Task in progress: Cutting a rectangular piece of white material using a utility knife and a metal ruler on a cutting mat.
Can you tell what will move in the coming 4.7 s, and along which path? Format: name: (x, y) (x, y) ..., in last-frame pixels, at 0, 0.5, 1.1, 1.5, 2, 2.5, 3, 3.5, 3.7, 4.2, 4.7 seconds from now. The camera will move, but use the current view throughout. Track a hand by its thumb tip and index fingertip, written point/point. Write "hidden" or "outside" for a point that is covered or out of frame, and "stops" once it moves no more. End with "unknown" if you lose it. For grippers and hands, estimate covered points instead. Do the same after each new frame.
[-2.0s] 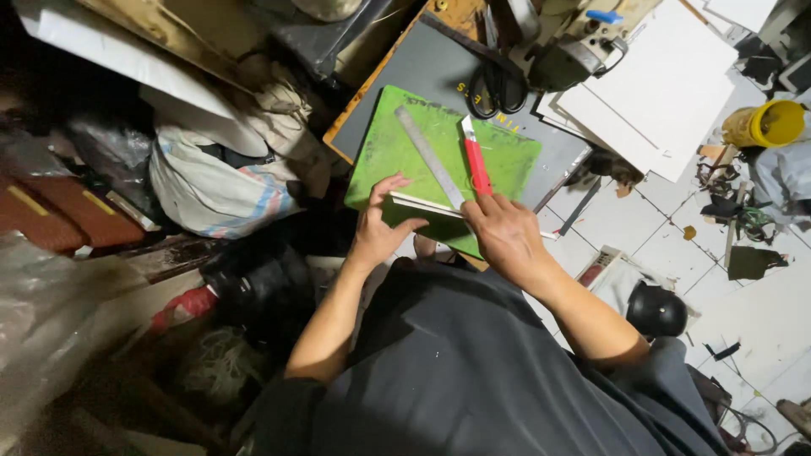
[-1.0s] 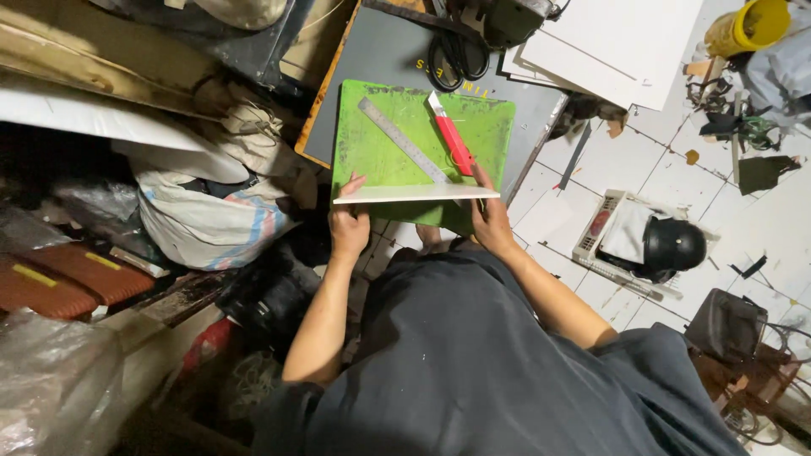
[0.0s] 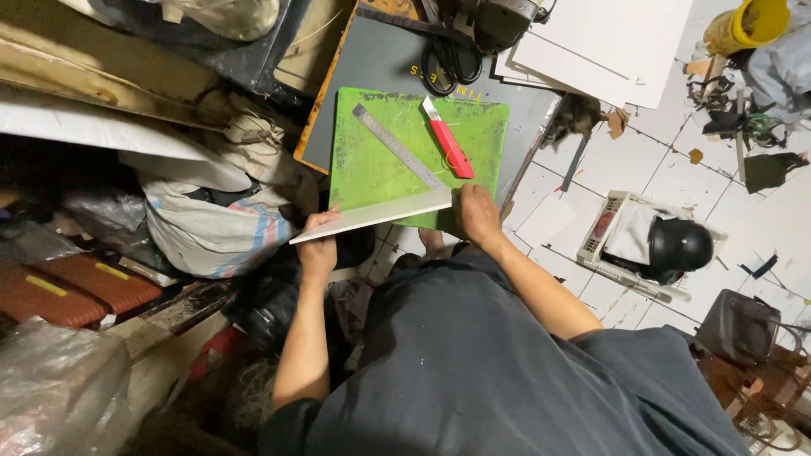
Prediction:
stack of white card sheets: (374, 214) (379, 210) (396, 204) (393, 202) (415, 196) (419, 197) (418, 190) (420, 188) (419, 184) (416, 167) (404, 147)
metal ruler: (403, 152) (464, 129) (458, 100) (458, 96) (452, 96) (475, 103) stops
red utility knife: (447, 139) (447, 139) (439, 131) (444, 118) (452, 118) stops
left hand: (335, 219)/(336, 223) (341, 216)/(343, 220) (346, 210)/(350, 211) (344, 210)/(348, 211) (358, 205)/(362, 203) (363, 205)/(367, 195) (366, 200)/(368, 193) (369, 196)/(372, 194) (367, 198)/(373, 198) (391, 222)/(391, 202) (393, 208)/(388, 191)
right hand: (465, 203)/(464, 198) (497, 195)/(505, 189) (451, 170)/(454, 166) (467, 144)/(472, 143) (490, 154)/(491, 146) (482, 193)/(484, 158) (481, 186)/(477, 156) (485, 186)/(474, 163) (489, 183)/(477, 167) (505, 167)/(488, 162) (486, 160)/(497, 147)

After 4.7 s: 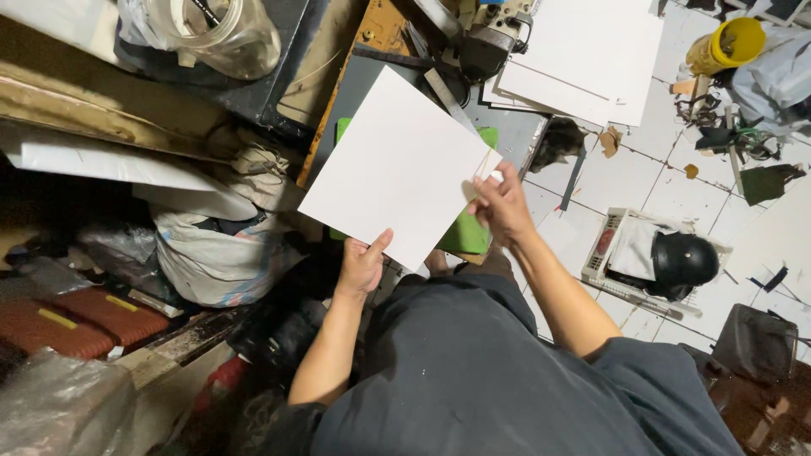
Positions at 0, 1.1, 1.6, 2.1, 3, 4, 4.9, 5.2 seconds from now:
stack of white card sheets: (399, 168) (430, 176) (429, 218) stops
left hand: (391, 226)/(386, 210) (396, 207)/(388, 231) (376, 229)/(370, 204) (374, 224)/(367, 201) (376, 221)/(373, 199) stops
right hand: (477, 178)/(487, 166) (484, 188)/(496, 162) (485, 216)/(482, 190) (484, 218)/(487, 186) (486, 219)/(484, 187) (489, 223)/(477, 198) (488, 224)/(477, 198) (488, 223)/(475, 206)

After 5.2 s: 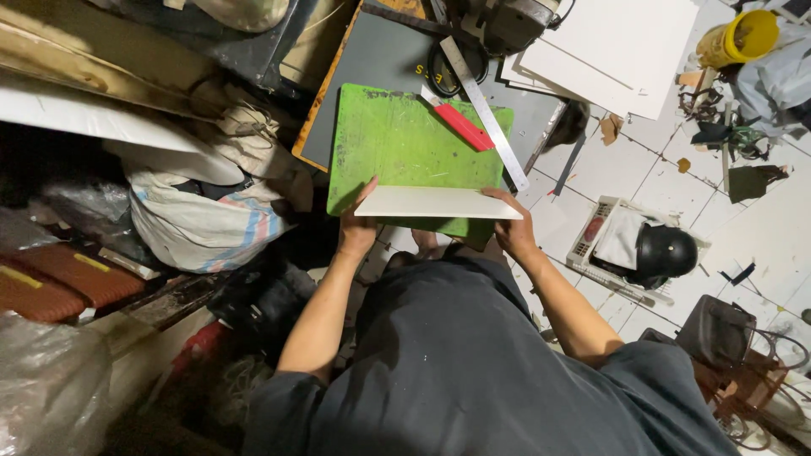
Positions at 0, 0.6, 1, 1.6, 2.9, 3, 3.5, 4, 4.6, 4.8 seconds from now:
stack of white card sheets: (437, 203) (427, 185) (424, 176) (425, 159) stops
metal ruler: (485, 113) (485, 113) (485, 113) (485, 113) (436, 149) (436, 152) stops
left hand: (373, 201)/(377, 177) (365, 185)/(366, 180) (378, 147)/(380, 144) (384, 124)/(381, 117) (398, 236)/(390, 230) (404, 241)/(397, 232) (411, 253)/(403, 244) (417, 252)/(401, 240) (368, 170)/(348, 159) (364, 169)/(345, 158)
right hand: (495, 211)/(484, 193) (456, 242)/(463, 248) (437, 234)/(441, 243) (435, 213)/(435, 230) (474, 212)/(477, 187) stops

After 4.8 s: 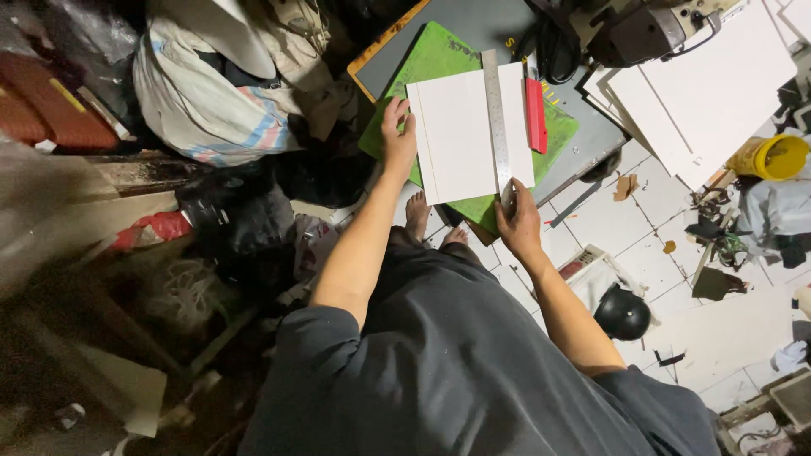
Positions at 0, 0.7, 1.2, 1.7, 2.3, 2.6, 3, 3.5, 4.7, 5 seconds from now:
metal ruler: (498, 132) (498, 132) (463, 136) stops
left hand: (412, 115)/(397, 96) (406, 96)/(393, 77) (452, 141)/(452, 98) (452, 140)/(459, 92) stops
right hand: (495, 204)/(512, 177) (495, 205)/(513, 176) (470, 210)/(484, 185) stops

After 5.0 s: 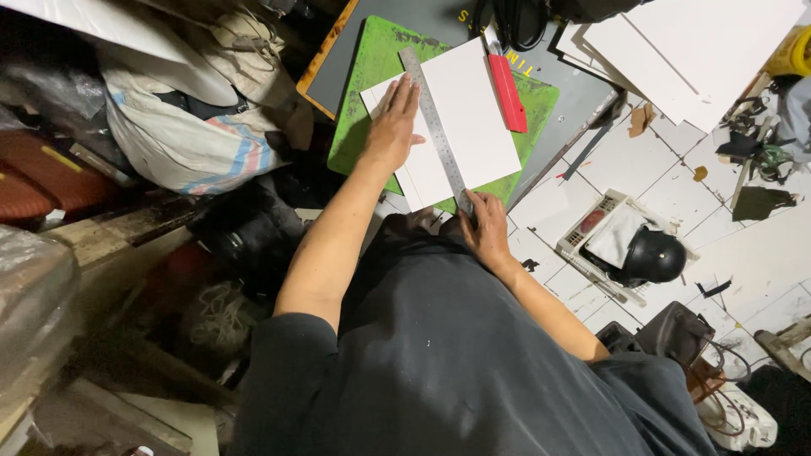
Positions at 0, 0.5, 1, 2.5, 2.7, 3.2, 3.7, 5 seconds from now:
red utility knife: (506, 85) (506, 85) (506, 85) (506, 85) (506, 85) (506, 85) (502, 85) (442, 97)
left hand: (421, 142)/(417, 85) (424, 143)/(418, 87) (423, 141)/(417, 86) (421, 143)/(417, 85) (428, 144)/(417, 86) (445, 153)/(419, 88) (447, 166)/(418, 89) (421, 152)/(414, 90)
right hand: (460, 211)/(467, 189) (461, 211)/(464, 193) (461, 212)/(464, 194) (462, 211)/(467, 190) (462, 211)/(467, 191) (462, 210)/(467, 190) (499, 122)/(515, 99) (450, 125)/(448, 90)

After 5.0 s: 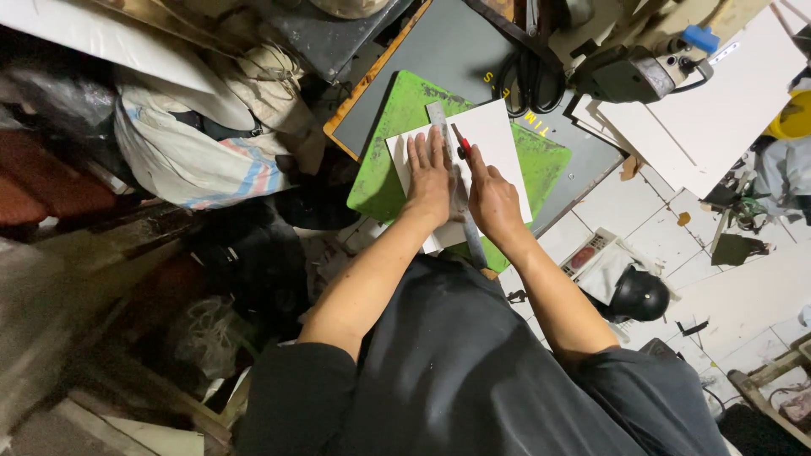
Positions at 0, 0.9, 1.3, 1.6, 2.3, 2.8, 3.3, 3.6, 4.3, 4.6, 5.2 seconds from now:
red utility knife: (466, 149) (456, 139) (479, 209) (495, 260) (472, 154) (534, 181) (548, 186) (547, 195) (465, 138) (462, 136) (480, 206)
left hand: (443, 200)/(442, 143) (463, 225)/(444, 138) (464, 218)/(446, 138) (467, 219)/(445, 135) (445, 207)/(441, 140) (461, 220)/(444, 140) (466, 221)/(445, 141) (466, 221)/(446, 143) (455, 200)/(448, 137) (454, 185)/(449, 140) (466, 217)/(446, 135)
right hand: (475, 180)/(475, 146) (469, 167)/(462, 135) (489, 247)/(486, 209) (506, 299)/(500, 260) (483, 187)/(479, 155) (516, 199)/(528, 191) (522, 206)/(540, 200) (531, 211)/(542, 206) (476, 170)/(472, 138) (472, 164)/(467, 133) (492, 244)/(486, 206)

